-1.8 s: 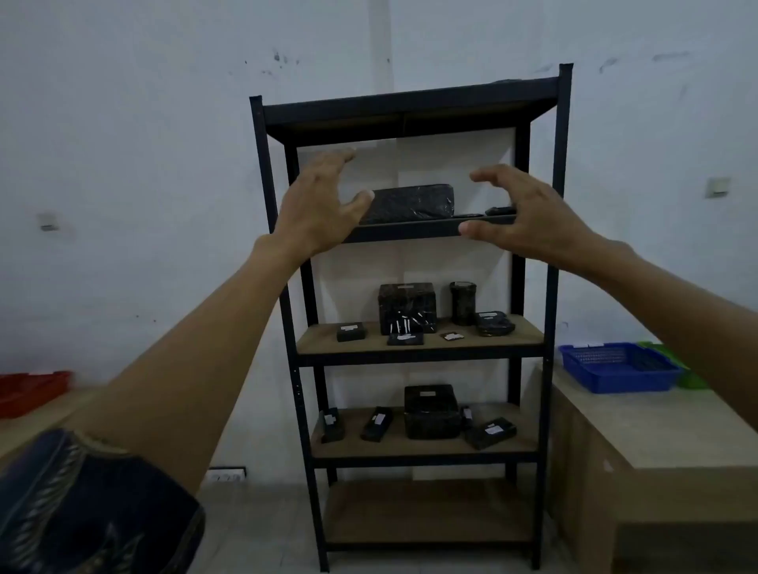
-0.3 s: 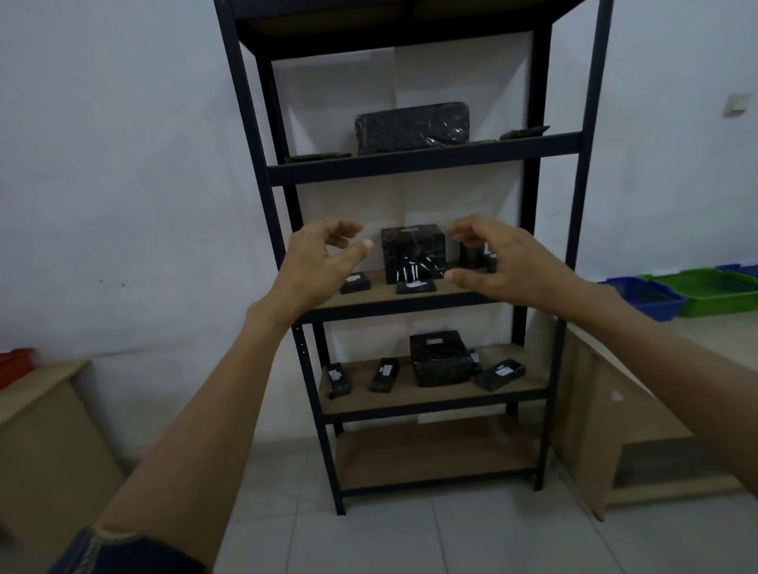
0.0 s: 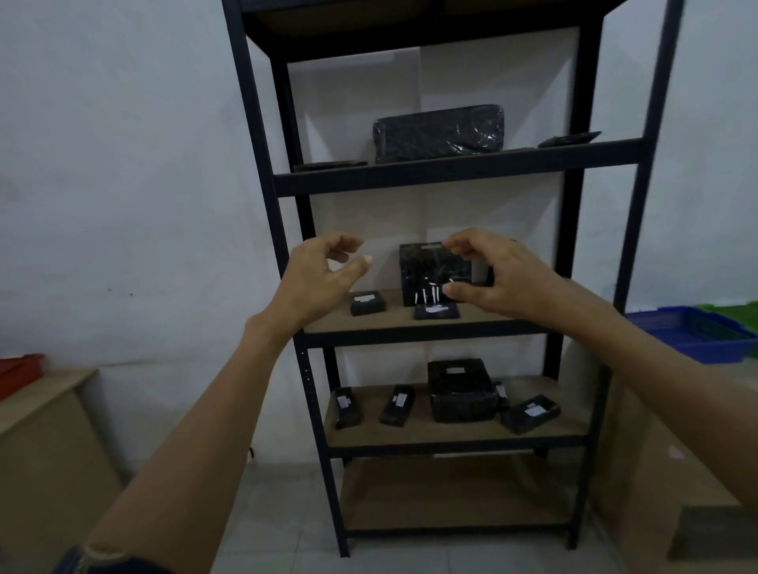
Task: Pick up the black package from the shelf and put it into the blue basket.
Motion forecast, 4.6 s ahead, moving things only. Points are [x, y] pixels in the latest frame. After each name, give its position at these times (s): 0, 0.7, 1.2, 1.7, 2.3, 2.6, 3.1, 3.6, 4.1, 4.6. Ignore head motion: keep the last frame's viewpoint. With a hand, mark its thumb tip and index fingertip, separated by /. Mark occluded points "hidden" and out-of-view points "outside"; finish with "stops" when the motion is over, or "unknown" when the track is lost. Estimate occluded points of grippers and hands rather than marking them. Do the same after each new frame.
large flat black package: [332, 166] [332, 166] [332, 166] [327, 166] [325, 157] [328, 139] [329, 139] [335, 137] [368, 176] [434, 246]
left hand: [367, 253]/[362, 236] [323, 192]/[323, 188] [297, 172]/[286, 156] [306, 176]/[293, 167] [306, 178]/[290, 161] [307, 178]/[294, 171] [307, 178]/[294, 174] [309, 188]/[298, 172] [327, 226]/[322, 215] [370, 307]/[367, 293]
right hand: [443, 287]/[443, 243] [371, 207]/[370, 185] [337, 147]/[349, 148] [342, 155]/[368, 157] [342, 159]/[357, 158] [348, 154]/[351, 148] [350, 154]/[351, 140] [357, 154]/[360, 139] [392, 198]/[398, 182] [469, 273]/[477, 253]

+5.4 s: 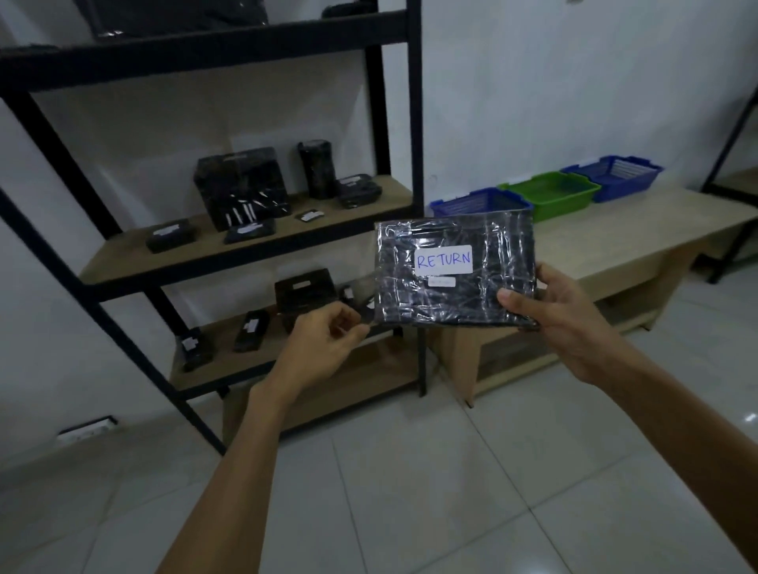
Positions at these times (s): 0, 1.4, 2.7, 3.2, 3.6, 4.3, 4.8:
large flat black package: [455, 269] [531, 184] [465, 218] [460, 224] [459, 225] stops
left hand: [367, 325]/[363, 320] [501, 196]/[499, 198] [454, 215]/[441, 200] [452, 218]/[440, 205] [452, 217]/[440, 204] [469, 196]/[461, 192] [501, 154]/[497, 154]
right hand: [498, 289]/[497, 265] [554, 182]/[552, 178] [478, 210]/[477, 211] [475, 215]/[479, 211] [468, 223]/[464, 218] [485, 197]/[480, 193] [517, 170]/[510, 163]

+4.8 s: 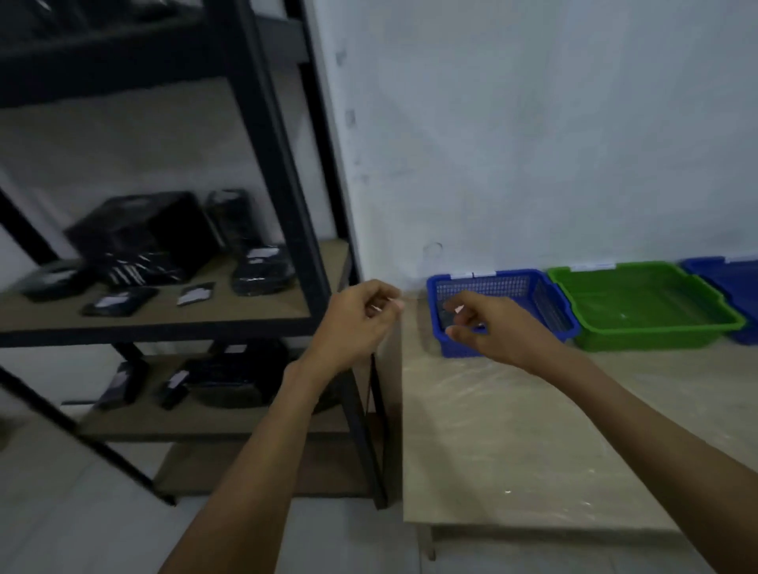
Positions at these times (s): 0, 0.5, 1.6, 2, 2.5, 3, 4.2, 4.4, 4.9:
left hand: [401, 302]/[402, 296] outside outside outside outside outside outside outside outside
right hand: [448, 331]/[447, 310] [116, 423]/[134, 374] outside outside outside outside outside outside outside

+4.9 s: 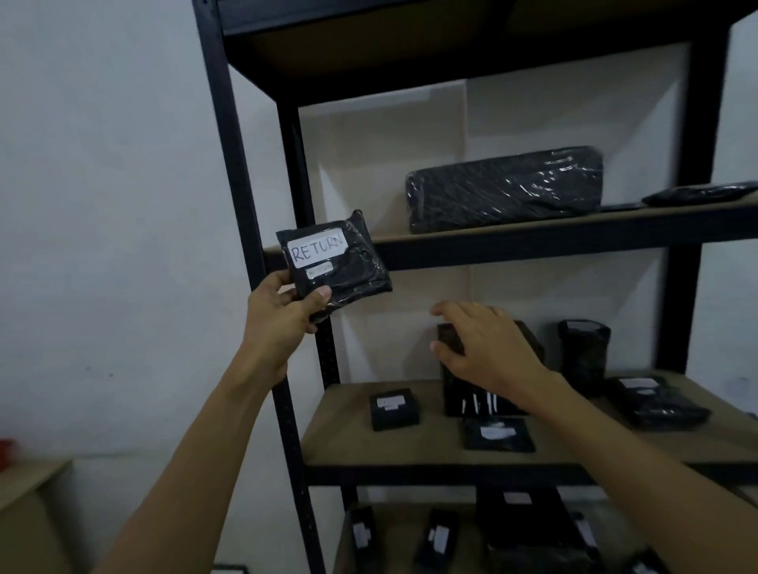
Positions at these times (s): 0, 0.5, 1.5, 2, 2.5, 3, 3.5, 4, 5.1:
small square black package: [335, 263] [420, 410] outside outside outside outside outside outside outside
left hand: [327, 289]/[310, 269] [411, 458]/[390, 422] unknown
right hand: [432, 341]/[429, 305] [564, 545]/[557, 475] unknown

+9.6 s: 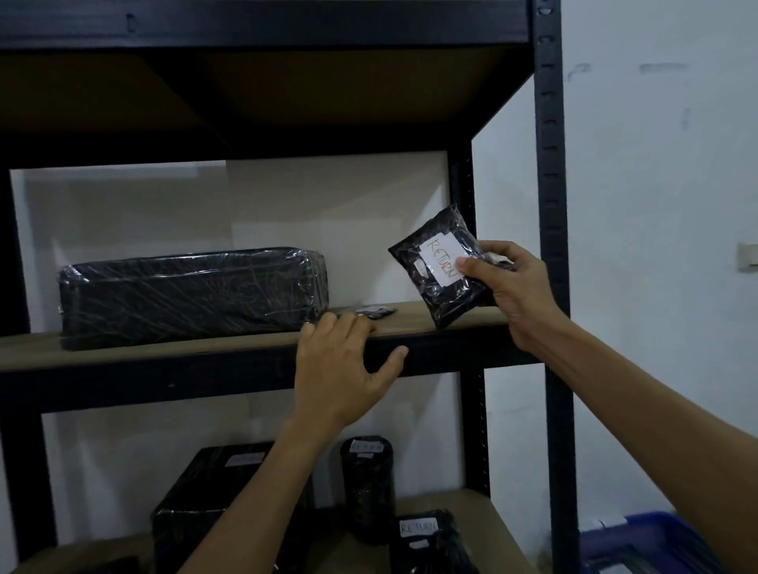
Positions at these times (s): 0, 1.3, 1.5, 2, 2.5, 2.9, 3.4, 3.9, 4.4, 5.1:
black pouch package: [444, 266] outside outside outside outside outside outside outside outside outside
left hand: [400, 344]/[369, 336] outside outside outside outside outside outside outside outside outside
right hand: [456, 264]/[469, 248] outside outside outside outside outside outside outside outside outside

